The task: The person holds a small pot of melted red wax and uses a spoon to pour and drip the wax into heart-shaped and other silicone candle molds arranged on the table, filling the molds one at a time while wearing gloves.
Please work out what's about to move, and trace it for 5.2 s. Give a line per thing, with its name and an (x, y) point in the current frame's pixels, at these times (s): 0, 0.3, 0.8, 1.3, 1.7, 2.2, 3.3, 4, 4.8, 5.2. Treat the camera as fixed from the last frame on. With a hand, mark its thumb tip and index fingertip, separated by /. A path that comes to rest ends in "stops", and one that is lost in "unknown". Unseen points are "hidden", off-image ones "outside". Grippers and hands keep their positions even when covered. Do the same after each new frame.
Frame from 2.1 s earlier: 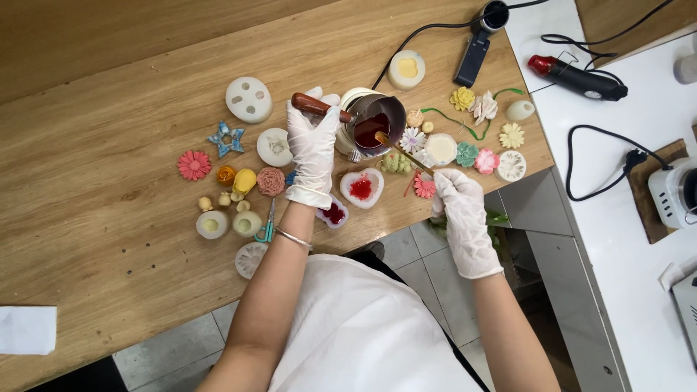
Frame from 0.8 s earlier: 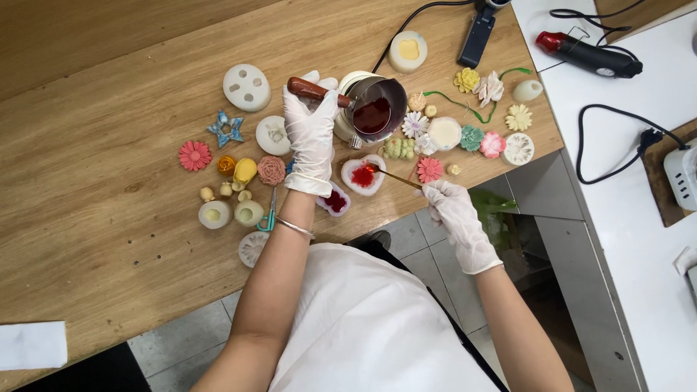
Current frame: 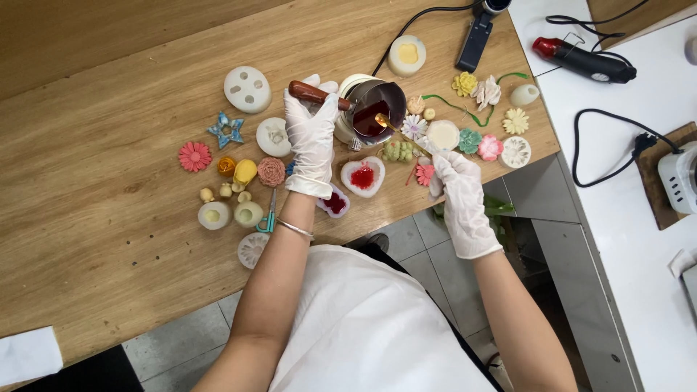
long gold spoon: (407, 137) (394, 137) (392, 135) (401, 161) (394, 186) (402, 160) (398, 150) (393, 189) (394, 134) (389, 127)
right hand: (436, 156)/(424, 163) (423, 147)/(414, 159) (423, 143)/(410, 154) (438, 172)/(429, 179) (418, 205)/(417, 201) (431, 182)/(422, 184) (432, 162)/(425, 168) (419, 210)/(412, 199) (421, 145)/(410, 151) (418, 138)/(407, 145)

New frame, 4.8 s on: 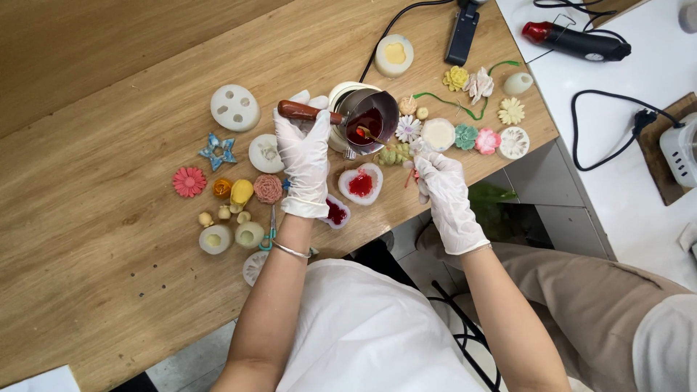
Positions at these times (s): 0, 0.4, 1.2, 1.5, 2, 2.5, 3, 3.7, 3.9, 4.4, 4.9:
small metal pot with wooden handle: (367, 120) (366, 118) (369, 108) (375, 112) (389, 99) stops
long gold spoon: (390, 147) (385, 141) (403, 182) (405, 183) (405, 188) (418, 134) (416, 117) stops
left hand: (325, 114)/(304, 97) (326, 113)/(305, 94) (312, 100)/(291, 96) (314, 109)/(300, 104) (320, 171)/(311, 161) (340, 218)/(322, 201) (371, 216)/(358, 195) (452, 200)/(446, 186) (465, 192)/(459, 180) (441, 222)/(428, 212) (371, 219)/(348, 204)
right hand: (418, 157)/(407, 163) (415, 150)/(404, 158) (433, 185)/(429, 189) (433, 193)/(427, 183) (441, 196)/(435, 187) (454, 149)/(445, 156) (445, 161)/(446, 137) (583, 144)/(589, 136) (580, 147)/(582, 140) (494, 171)/(485, 162) (408, 167)/(402, 149)

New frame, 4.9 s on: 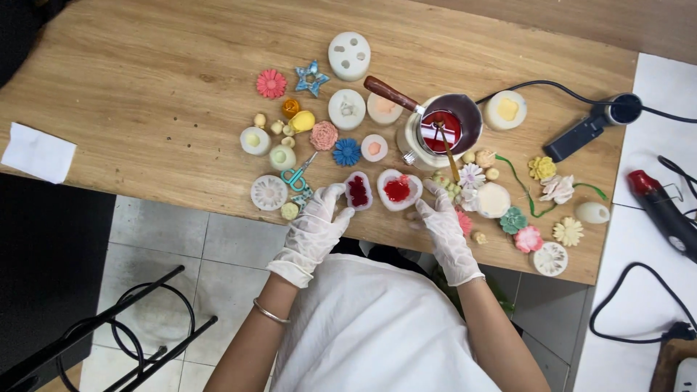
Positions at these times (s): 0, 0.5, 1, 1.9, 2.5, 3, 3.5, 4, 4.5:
left hand: (350, 213)/(341, 188) (293, 225)/(281, 214) (320, 209)/(314, 194) (415, 224)/(392, 180) (435, 196)/(400, 152) (434, 190)/(403, 169) (427, 202)/(408, 172) (421, 200)/(407, 175) (413, 195)/(401, 173)
right hand: (417, 201)/(425, 184) (408, 195)/(424, 181) (420, 233)/(424, 225) (545, 214)/(543, 209) (531, 207)/(524, 202) (533, 215)/(526, 208) (527, 218)/(522, 210) (497, 220)/(490, 210) (431, 184)/(421, 177)

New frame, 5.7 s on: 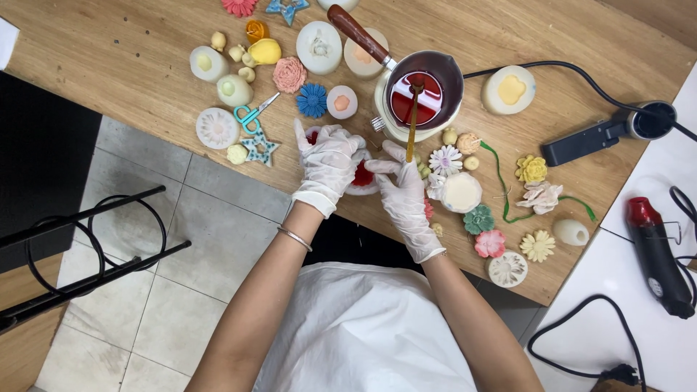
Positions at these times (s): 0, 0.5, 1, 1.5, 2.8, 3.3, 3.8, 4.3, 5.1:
right hand: (377, 175)/(385, 145) (374, 182)/(386, 164) (369, 161)/(372, 163) (368, 175)/(380, 160) (365, 171)/(378, 157) (369, 171)/(370, 164) (371, 192)/(373, 174) (370, 178)/(381, 167) (372, 183)/(383, 164)

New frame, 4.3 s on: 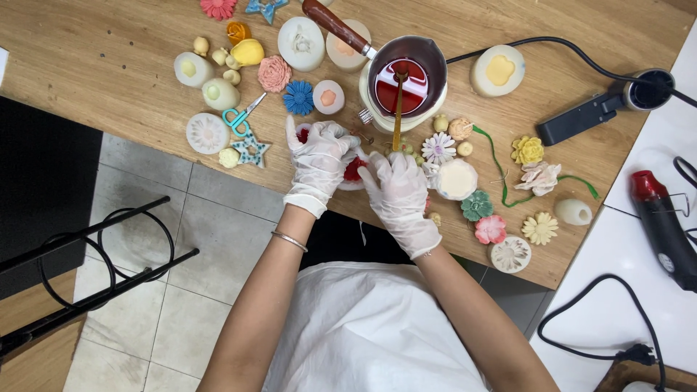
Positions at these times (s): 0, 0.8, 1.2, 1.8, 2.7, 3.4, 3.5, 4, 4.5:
small metal pot with wooden handle: (406, 77) (406, 77) (406, 77) (406, 77) (381, 86) (374, 90) (374, 89) (388, 81) (393, 85)
long gold spoon: (399, 112) (399, 112) (399, 112) (399, 112) (408, 130) (406, 136) (407, 135) (402, 166) (373, 187)
left hand: (350, 157)/(355, 145) (353, 154)/(358, 143) (332, 171)/(328, 150) (293, 138)/(283, 111) (325, 28)/(340, 17) (337, 41)/(349, 18) (337, 38)/(348, 15) (331, 18)/(345, 6) (335, 25)/(349, 14)
right hand: (361, 173)/(371, 161) (363, 177)/(373, 157) (373, 168)/(380, 154) (370, 164)/(400, 111) (449, 152)/(430, 140) (456, 153)/(431, 142) (459, 156)/(434, 144) (460, 194)/(433, 178) (413, 200)/(394, 193)

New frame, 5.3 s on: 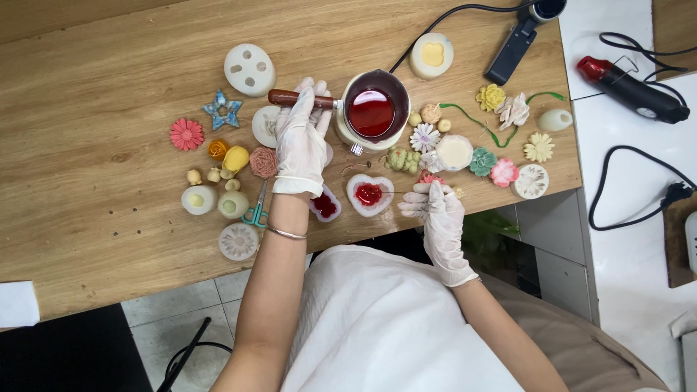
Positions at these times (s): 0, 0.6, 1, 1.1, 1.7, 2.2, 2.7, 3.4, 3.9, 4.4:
long gold spoon: (400, 194) (402, 193) (404, 190) (403, 193) (413, 196) (422, 123) (412, 122) (418, 174) (403, 192) (427, 144)
left hand: (305, 92)/(307, 79) (305, 95)/(307, 84) (306, 95)/(310, 86) (306, 95)/(309, 86) (306, 95)/(308, 84) (317, 93)/(315, 79) (334, 89)/(324, 72) (309, 84)/(309, 71) stops
right hand: (436, 184)/(420, 189) (433, 186)/(419, 189) (429, 186)/(416, 187) (427, 187)/(415, 188) (446, 187)/(430, 191) (474, 110)/(451, 112) (461, 103)/(437, 110) (471, 160)/(450, 164) (442, 174)/(423, 184) (500, 134)/(465, 136)

